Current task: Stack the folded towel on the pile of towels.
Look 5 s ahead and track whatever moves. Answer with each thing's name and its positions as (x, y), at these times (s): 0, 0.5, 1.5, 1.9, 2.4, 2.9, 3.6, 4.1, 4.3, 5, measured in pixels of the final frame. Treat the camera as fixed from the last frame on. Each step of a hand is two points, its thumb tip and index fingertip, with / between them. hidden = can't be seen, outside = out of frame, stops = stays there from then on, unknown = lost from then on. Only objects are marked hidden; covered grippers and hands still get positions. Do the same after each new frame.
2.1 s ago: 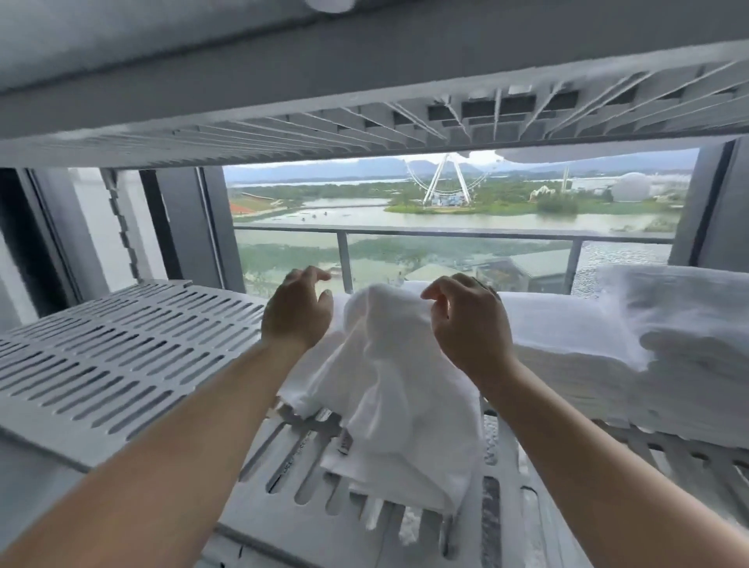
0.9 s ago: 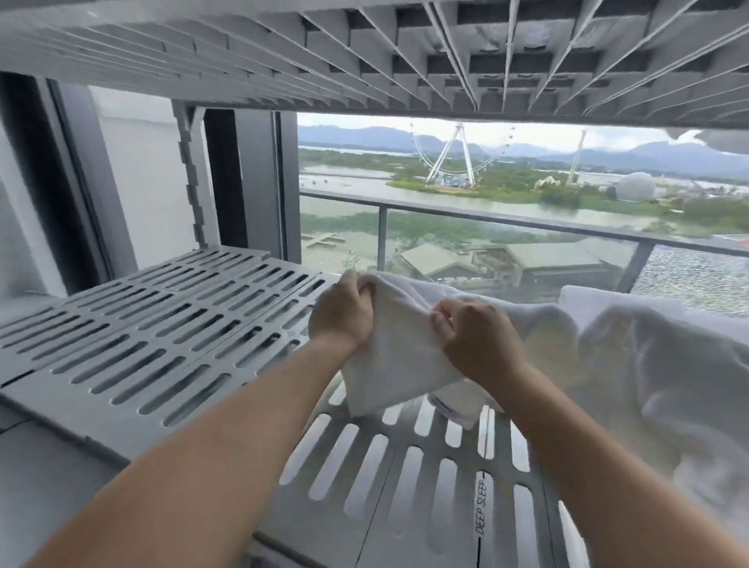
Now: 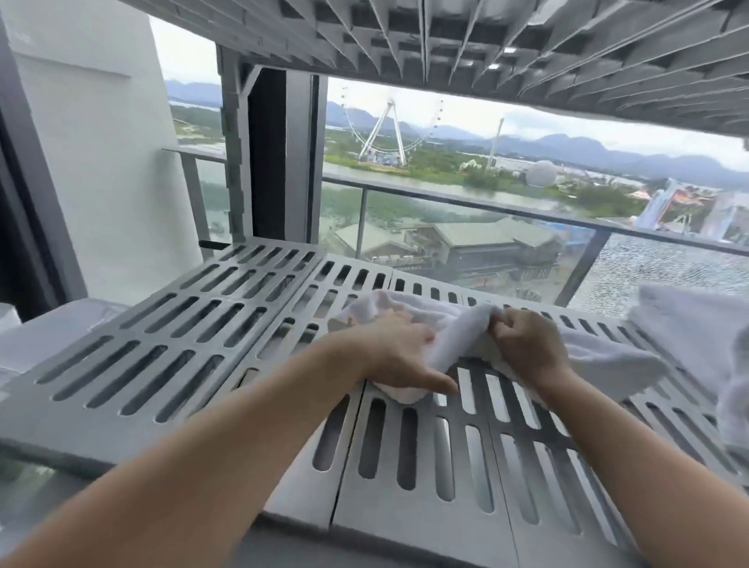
white hand towel: (480, 342) (475, 363) (430, 413) (424, 415) (425, 385) (430, 385) (446, 392) (431, 386) (433, 388) (481, 399)
left hand: (459, 379)/(434, 358) (409, 324)/(407, 337) (411, 359)/(416, 333) (405, 326)/(395, 330) (425, 283)/(435, 275) (435, 343)/(429, 319) (436, 321)/(425, 327) (729, 500)/(658, 462) (716, 566)/(657, 472) (715, 545)/(728, 557)
right hand: (498, 315)/(501, 342) (512, 342)/(530, 369) (486, 341)/(488, 345) (511, 352)/(519, 367) (475, 334)/(484, 300) (501, 337)/(500, 336) (546, 312)/(529, 323) (616, 372)/(614, 382) (607, 368)/(618, 384) (590, 356)/(603, 375)

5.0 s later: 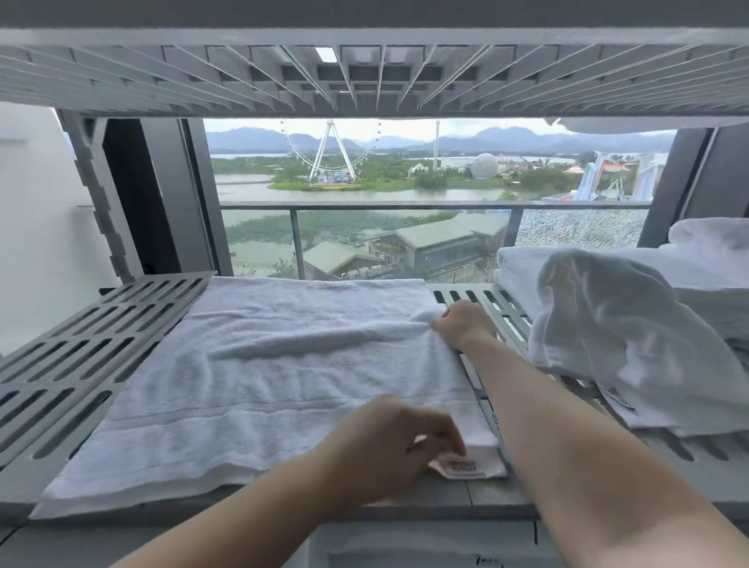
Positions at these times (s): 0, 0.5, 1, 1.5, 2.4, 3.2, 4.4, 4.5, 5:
white hand towel: (302, 372) (306, 373) (288, 381) (273, 379) (257, 388) (238, 395) (214, 382) (229, 417) (233, 464)
left hand: (451, 440)/(464, 447) (422, 428)/(422, 372) (390, 440)/(401, 432) (284, 368)/(272, 333) (250, 349)/(258, 326) (194, 492)/(214, 457) (122, 398)/(135, 408) (129, 469)/(139, 476) (128, 480)/(94, 523)
right hand: (434, 320)/(448, 334) (420, 325)/(413, 331) (350, 343)/(347, 333) (316, 330)/(313, 332) (273, 375)/(297, 382) (313, 463)/(300, 459) (381, 418)/(360, 400) (370, 482)/(345, 502) (345, 503)/(352, 539)

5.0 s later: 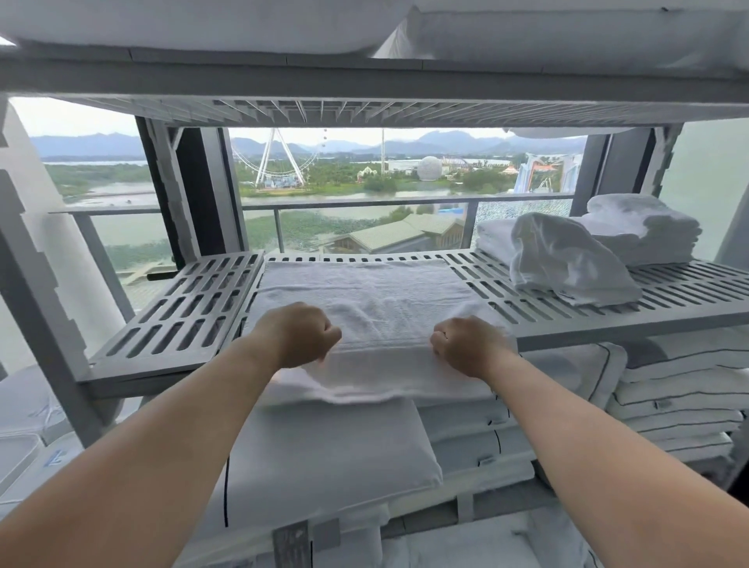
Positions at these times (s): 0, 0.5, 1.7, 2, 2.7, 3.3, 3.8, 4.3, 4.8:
white hand towel: (374, 326) (368, 331) (362, 307) (363, 304) (364, 312) (373, 325) (376, 324) (377, 321) (382, 317)
left hand: (330, 329)/(311, 355) (349, 292)/(348, 286) (344, 261)/(334, 254) (334, 256)/(327, 252) (314, 256)/(315, 257) (292, 289)/(299, 296) (293, 302)/(312, 311) (306, 307)/(318, 303) (372, 382)/(356, 326)
right hand: (441, 335)/(446, 354) (401, 293)/(399, 297) (393, 256)/(389, 249) (395, 257)/(394, 256) (417, 260)/(409, 260) (436, 287)/(429, 286) (438, 291)/(431, 296) (430, 291)/(424, 296) (420, 326)/(419, 329)

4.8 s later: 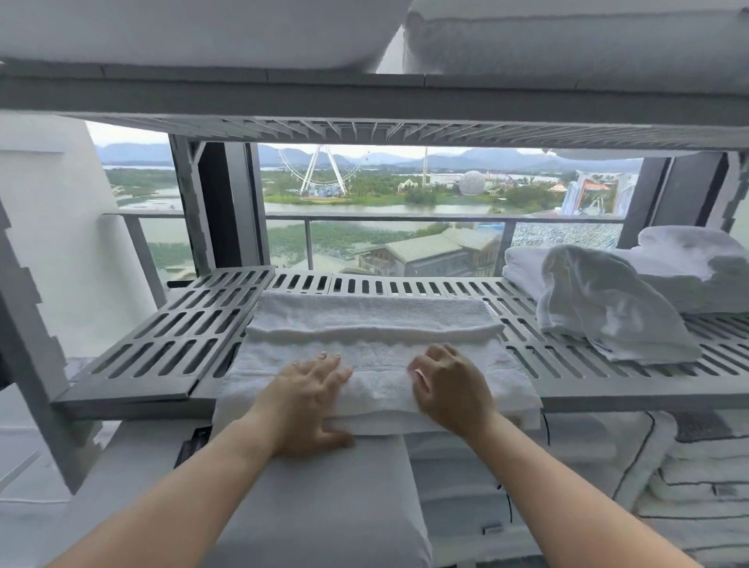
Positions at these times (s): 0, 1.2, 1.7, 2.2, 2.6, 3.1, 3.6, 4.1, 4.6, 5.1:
white hand towel: (377, 357) (366, 359) (360, 356) (379, 322) (371, 324) (367, 323) (372, 329) (369, 328) (371, 325) (364, 320)
left hand: (355, 434)/(348, 363) (322, 408)/(352, 375) (274, 364)/(298, 360) (284, 290)/(293, 301) (301, 290)/(314, 297) (303, 294)/(303, 297) (391, 298)/(390, 296) (394, 306)/(388, 300) (395, 297)/(397, 288) (399, 314)/(389, 298)
right hand: (419, 371)/(418, 373) (447, 418)/(431, 399) (472, 381)/(457, 373) (445, 293)/(442, 293) (422, 294)/(422, 298) (413, 289)/(431, 291) (432, 297)/(447, 304) (446, 292)/(460, 294) (452, 300)/(467, 309) (443, 262)/(434, 275)

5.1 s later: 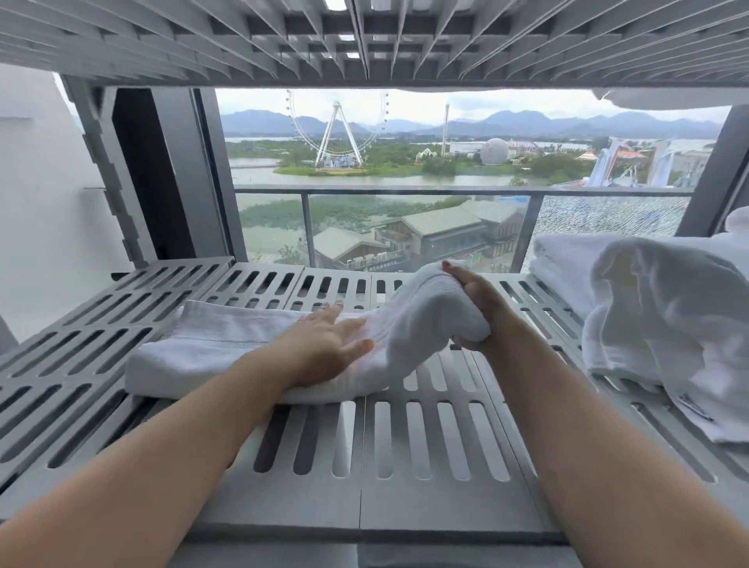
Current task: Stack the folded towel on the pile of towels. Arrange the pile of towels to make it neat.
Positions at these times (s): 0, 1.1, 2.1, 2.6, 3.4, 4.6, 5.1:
white hand towel: (322, 349) (219, 357) (242, 345) (247, 351) (305, 371) (641, 417) outside
left hand: (372, 344)/(363, 313) (165, 281)/(206, 303) (228, 284)/(241, 296) (217, 318)/(259, 288) (271, 371)/(293, 340) (591, 414)/(571, 315) outside
right hand: (442, 263)/(428, 283) (207, 301)/(211, 304) (147, 337)/(171, 356) (226, 359)/(229, 365) (343, 399)/(363, 355) outside outside

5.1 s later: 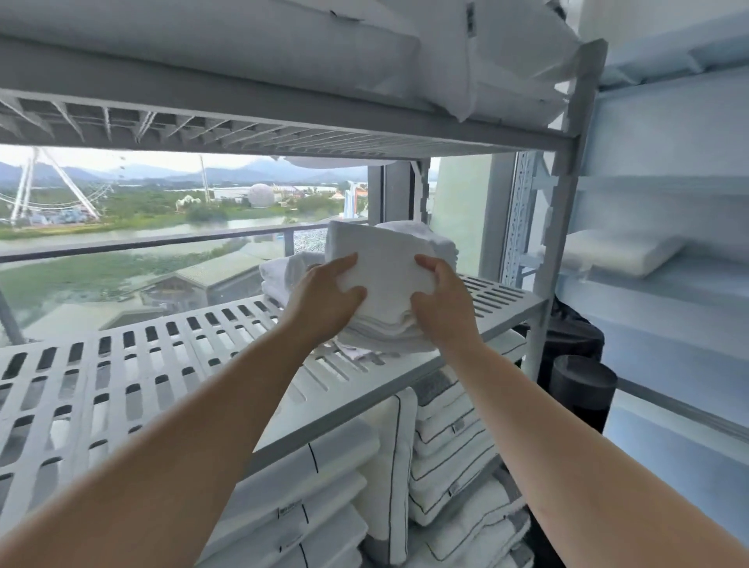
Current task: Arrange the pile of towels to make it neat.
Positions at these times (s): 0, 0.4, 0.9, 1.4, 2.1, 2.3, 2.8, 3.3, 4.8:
white hand towel: (382, 285) (393, 238) (400, 223) (385, 222) (376, 243) (372, 242) (369, 244) (376, 240) hidden
left hand: (362, 288)/(354, 252) (382, 235)/(372, 212) (387, 221)/(379, 202) (375, 225)/(363, 211) (369, 242)/(358, 251) (361, 228)/(351, 230) (366, 243)/(360, 243) (341, 241)/(332, 241) (218, 214)/(231, 213)
right hand: (421, 298)/(418, 257) (429, 243)/(423, 214) (429, 225)/(421, 202) (401, 227)/(395, 205) (396, 231)/(386, 222) (379, 233)/(372, 228) (377, 248)/(369, 241) (384, 234)/(384, 243) (307, 227)/(302, 244)

